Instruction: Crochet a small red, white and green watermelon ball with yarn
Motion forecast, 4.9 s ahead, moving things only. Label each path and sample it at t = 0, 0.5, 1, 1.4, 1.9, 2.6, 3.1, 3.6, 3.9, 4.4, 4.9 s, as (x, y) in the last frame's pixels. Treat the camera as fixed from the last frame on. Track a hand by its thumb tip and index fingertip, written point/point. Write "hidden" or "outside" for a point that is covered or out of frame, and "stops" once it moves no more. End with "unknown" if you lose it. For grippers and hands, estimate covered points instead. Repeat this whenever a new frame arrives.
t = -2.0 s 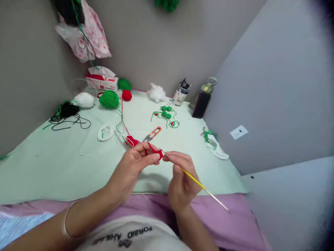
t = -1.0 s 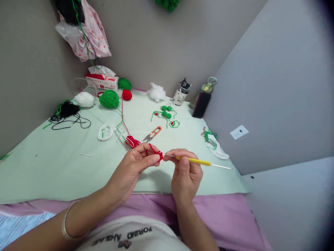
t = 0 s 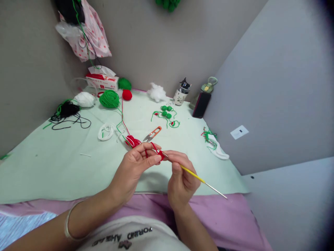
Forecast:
yellow-handled crochet hook: (192, 174) (182, 172) (189, 156) (179, 160) (178, 160) (177, 161) (175, 159) (176, 157) (177, 157) (175, 156) (168, 158)
small red crochet piece: (161, 155) (160, 159) (162, 157) (158, 157) (157, 154) (156, 155) (154, 159) (159, 158) (158, 150) (155, 152) (148, 148)
left hand: (165, 154)/(161, 148) (164, 158)/(161, 139) (164, 154)/(163, 141) (163, 159)/(162, 139) (159, 157)/(161, 140) (152, 149)/(157, 139) (154, 156)/(161, 143) (152, 154)/(159, 142) (150, 146)/(152, 137) (150, 144)/(152, 134) (148, 150)/(147, 131)
right hand: (174, 161)/(168, 157) (164, 159)/(159, 155) (175, 151)/(168, 151) (158, 156)/(160, 154) (158, 154)/(160, 152) (156, 156)/(158, 155) (155, 158)/(159, 157) (160, 156)/(164, 157) (160, 152)/(163, 150) (157, 154)/(162, 153) (149, 149)/(153, 147)

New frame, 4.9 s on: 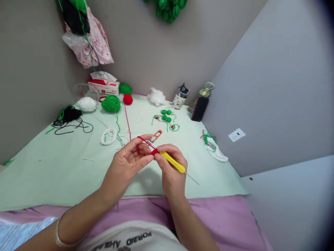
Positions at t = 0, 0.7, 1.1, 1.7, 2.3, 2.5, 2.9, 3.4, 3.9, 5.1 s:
yellow-handled crochet hook: (173, 162) (174, 165) (181, 165) (182, 160) (183, 158) (183, 156) (185, 158) (189, 164) (191, 163) (174, 184)
small red crochet piece: (154, 152) (156, 152) (154, 152) (155, 156) (157, 157) (157, 157) (157, 158) (156, 160) (155, 157) (156, 156)
left hand: (154, 154)/(153, 136) (156, 151)/(157, 139) (154, 151)/(155, 138) (155, 155)/(154, 137) (157, 155)/(159, 141) (158, 156)/(159, 140) (159, 157)/(160, 143) (156, 156)/(157, 143) (156, 155)/(157, 143) (159, 154)/(161, 144)
right hand: (155, 153)/(158, 151) (157, 154)/(159, 152) (164, 155)/(162, 154) (163, 157)/(160, 155) (165, 154)/(162, 152) (168, 153)/(163, 155) (167, 154)/(161, 153) (170, 161)/(160, 162) (172, 159)/(164, 159) (161, 164)/(155, 158)

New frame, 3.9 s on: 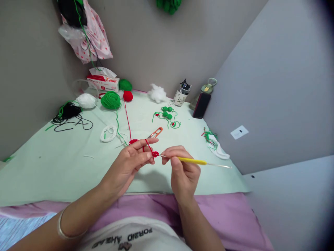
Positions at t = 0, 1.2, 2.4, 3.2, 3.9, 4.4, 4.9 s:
yellow-handled crochet hook: (192, 161) (174, 182) (191, 160) (189, 155) (183, 158) (188, 153) (186, 150)
right hand: (172, 156)/(163, 156) (161, 162)/(155, 155) (174, 154)/(170, 153) (173, 152)/(168, 153) (165, 153)/(160, 153) (171, 151)/(164, 153) (173, 148)/(166, 149)

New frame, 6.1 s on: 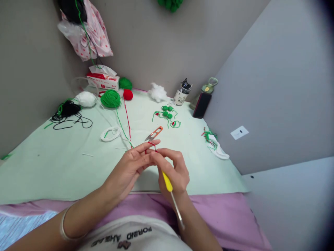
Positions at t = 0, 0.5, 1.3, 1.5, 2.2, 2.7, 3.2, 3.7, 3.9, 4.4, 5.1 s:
yellow-handled crochet hook: (168, 182) (191, 156) (193, 155) (171, 176) (165, 185) (180, 172) (191, 155) (188, 154) (177, 177) (175, 184) (169, 181)
red and white yarn bundle: hidden hidden (147, 167) (148, 166) (150, 165) (152, 164) (153, 164) (151, 163) (155, 164) (152, 164) hidden
left hand: (158, 152)/(159, 140) (155, 150)/(157, 140) (154, 150)/(156, 138) (158, 153)/(156, 135) (157, 152)/(158, 139) (159, 152)/(160, 140) (156, 150)/(158, 140) (156, 149)/(155, 134) (161, 154)/(161, 138) (158, 152)/(156, 136) (159, 151)/(161, 142)
right hand: (159, 161)/(151, 155) (174, 152)/(169, 153) (176, 151)/(169, 152) (160, 157)/(153, 153) (158, 164)/(149, 158) (161, 159)/(154, 153) (173, 152)/(167, 152) (170, 152)/(163, 151) (162, 159)/(156, 153) (160, 164)/(153, 158) (159, 162)/(154, 155)

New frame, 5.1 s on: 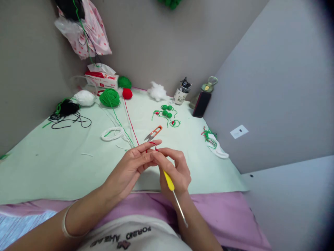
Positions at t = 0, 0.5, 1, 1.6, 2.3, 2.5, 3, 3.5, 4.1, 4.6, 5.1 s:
yellow-handled crochet hook: (169, 181) (170, 180) (173, 178) (169, 184) (188, 157) (190, 155) (191, 168) (193, 161) (198, 163) stops
small red crochet piece: (157, 150) hidden hidden hidden (157, 154) (156, 153) (159, 155) (156, 157) (155, 157) stops
left hand: (159, 150)/(161, 141) (161, 151)/(162, 141) (160, 151)/(157, 134) (158, 150)/(157, 134) (159, 151)/(160, 140) (157, 150)/(158, 139) (162, 155)/(157, 133) stops
right hand: (159, 161)/(154, 154) (160, 159)/(153, 153) (162, 157)/(155, 153) (158, 163)/(149, 156) (170, 151)/(162, 151) (174, 151)/(167, 150) (171, 157)/(165, 154) (176, 154)/(169, 152) (182, 157)/(173, 155) (180, 157)/(172, 157) (179, 157)/(169, 157)

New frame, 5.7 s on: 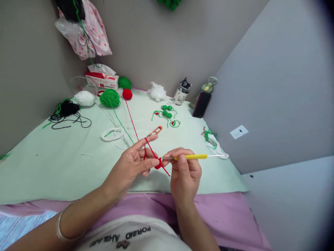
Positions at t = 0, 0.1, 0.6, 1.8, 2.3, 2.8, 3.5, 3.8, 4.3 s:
yellow-handled crochet hook: (193, 157) (191, 156) (185, 186) (199, 161) (189, 174) (185, 186) (183, 177) (198, 163) (191, 159)
small red crochet piece: (158, 164) (158, 163) (158, 159) (155, 156) (163, 160) (158, 160) (161, 159) (157, 154) (160, 157)
left hand: (162, 158)/(158, 136) (163, 159)/(158, 136) (161, 156)/(153, 132) (160, 152)/(160, 139) (165, 161)/(162, 138) (161, 155)/(159, 138) (164, 154)/(163, 141) (158, 151)/(160, 144) (163, 153)/(164, 147)
right hand: (180, 154)/(171, 156) (179, 154)/(170, 156) (168, 164)/(163, 160) (183, 155)/(178, 155) (168, 158)/(163, 154) (165, 169)/(157, 161) (165, 161)/(158, 155) (181, 156)/(173, 155) (173, 154)/(166, 152)

